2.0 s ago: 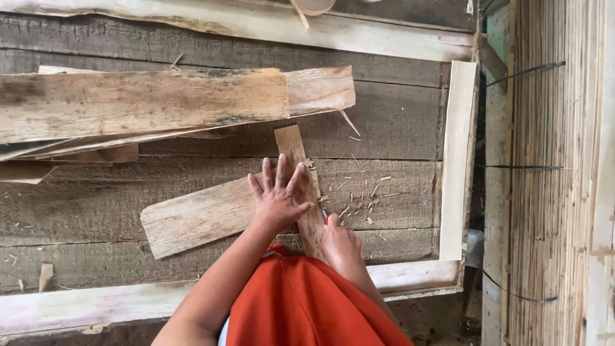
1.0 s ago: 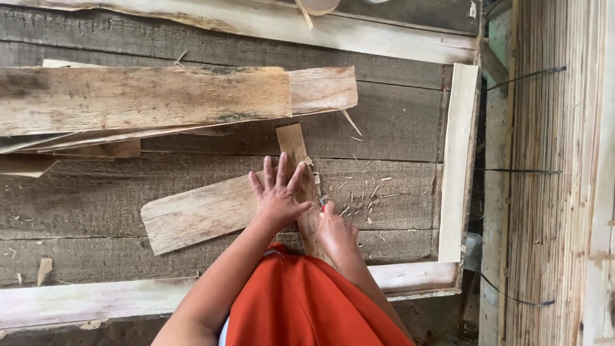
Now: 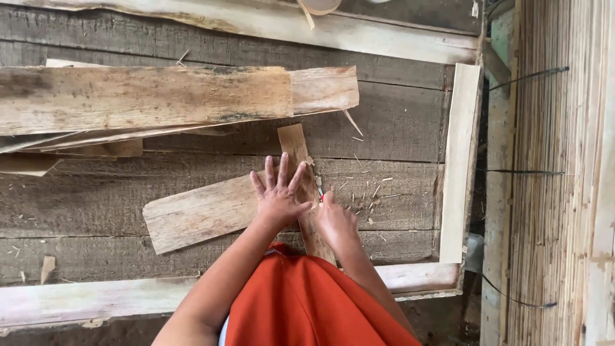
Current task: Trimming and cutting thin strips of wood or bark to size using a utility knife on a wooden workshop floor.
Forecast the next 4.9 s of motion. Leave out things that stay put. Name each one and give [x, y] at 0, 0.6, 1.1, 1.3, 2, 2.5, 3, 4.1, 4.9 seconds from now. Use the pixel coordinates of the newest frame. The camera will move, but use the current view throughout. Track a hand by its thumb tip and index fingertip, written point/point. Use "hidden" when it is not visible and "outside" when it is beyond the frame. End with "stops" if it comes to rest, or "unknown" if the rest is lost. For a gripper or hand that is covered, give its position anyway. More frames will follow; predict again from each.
red utility knife: [323, 200] [328, 204] [323, 200] [323, 204] [324, 192] [325, 204] [322, 191] [332, 197] [324, 183]
right hand: [319, 209]/[323, 208] [327, 212]/[330, 210] [319, 210]/[324, 208] [318, 212]/[323, 212] [319, 201]/[324, 197] [320, 214]/[324, 212] [320, 200]/[323, 196] [328, 208]/[333, 206] [318, 191]/[325, 186]

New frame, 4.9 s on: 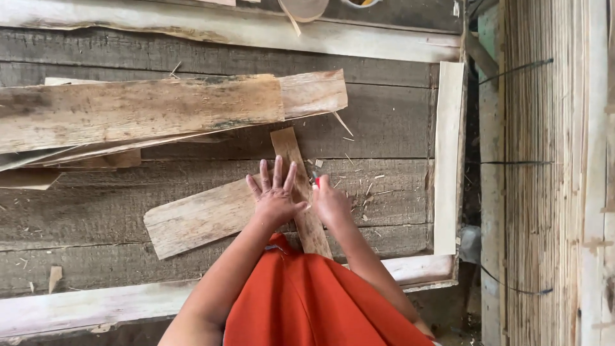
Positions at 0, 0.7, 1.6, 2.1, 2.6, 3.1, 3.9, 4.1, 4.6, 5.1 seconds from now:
red utility knife: [318, 183] [319, 208] [322, 221] [358, 213] [312, 192] [294, 185] [310, 210] [317, 206] [314, 210] [351, 202]
narrow wooden guide strip: [304, 203] [303, 203] [307, 206] [343, 202] [347, 202] stops
short wide wood veneer piece: [228, 211] [229, 211] [231, 208] [231, 206] [230, 206] [226, 207] [271, 207] [274, 207] [271, 187] [260, 182]
left hand: [308, 207]/[294, 165] [308, 207]/[294, 164] [307, 204]/[295, 162] [274, 199]/[269, 165] [279, 207]/[273, 186] [279, 213]/[282, 206] [319, 278]/[319, 276] [316, 270]/[321, 268] [264, 232]/[277, 199] [285, 203]/[272, 164]
right hand: [312, 190]/[320, 185] [317, 216]/[322, 208] [302, 232]/[324, 228] [335, 227]/[358, 219] [298, 202]/[311, 202] [289, 195]/[289, 181] [291, 212]/[294, 211] [295, 211]/[301, 205] [302, 199]/[309, 198] [331, 211]/[354, 198]

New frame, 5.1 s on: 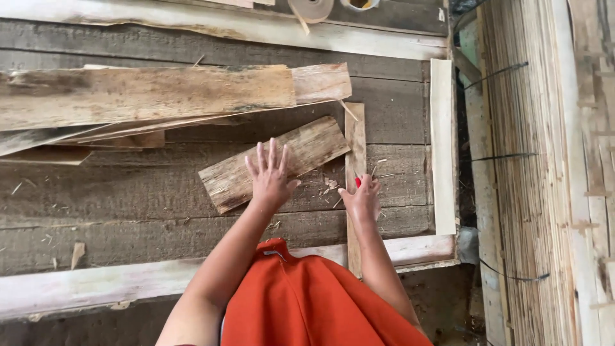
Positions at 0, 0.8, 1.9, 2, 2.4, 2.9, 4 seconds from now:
red utility knife: [358, 184] [357, 192] [341, 224] [339, 224] [316, 221] [323, 217] [319, 217]
narrow wooden guide strip: [357, 187] [354, 185] [338, 198] [336, 199] [309, 197] [315, 195] [311, 191]
short wide wood veneer piece: [275, 164] [258, 185] [255, 196] [253, 196] [250, 190] stops
left hand: [298, 184]/[285, 147] [297, 200]/[297, 167] [281, 175]/[277, 166] [278, 172]/[276, 170] [285, 180]/[277, 156] [291, 195]/[285, 166] [298, 176]/[289, 150]
right hand: [341, 193]/[361, 180] [337, 197]/[359, 181] [327, 224]/[346, 202] [325, 224]/[343, 202] [303, 225]/[317, 199] [310, 222]/[323, 195] [307, 220]/[320, 194]

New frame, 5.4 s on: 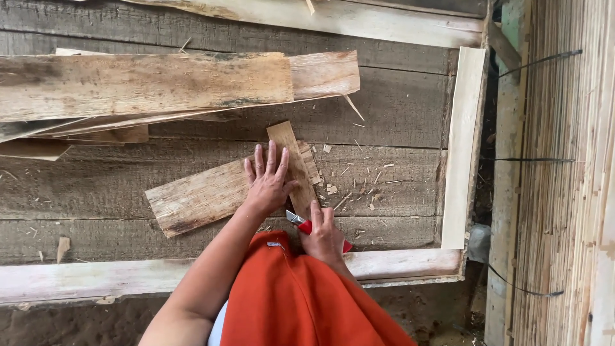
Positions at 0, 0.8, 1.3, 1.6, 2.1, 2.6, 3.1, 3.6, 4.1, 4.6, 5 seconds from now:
red utility knife: [310, 229] [320, 167] [327, 191] [313, 163] [305, 159] [303, 160] [309, 175] [316, 195] [311, 179] [302, 155] [305, 161]
right hand: [297, 231]/[314, 201] [311, 170]/[316, 168] [314, 192]/[320, 192] [307, 170]/[310, 167] [301, 166]/[306, 164] [300, 167]/[304, 163] [308, 185]/[311, 182] [314, 204]/[315, 204] [306, 185]/[313, 186] [301, 166]/[304, 163] [303, 172]/[308, 166]

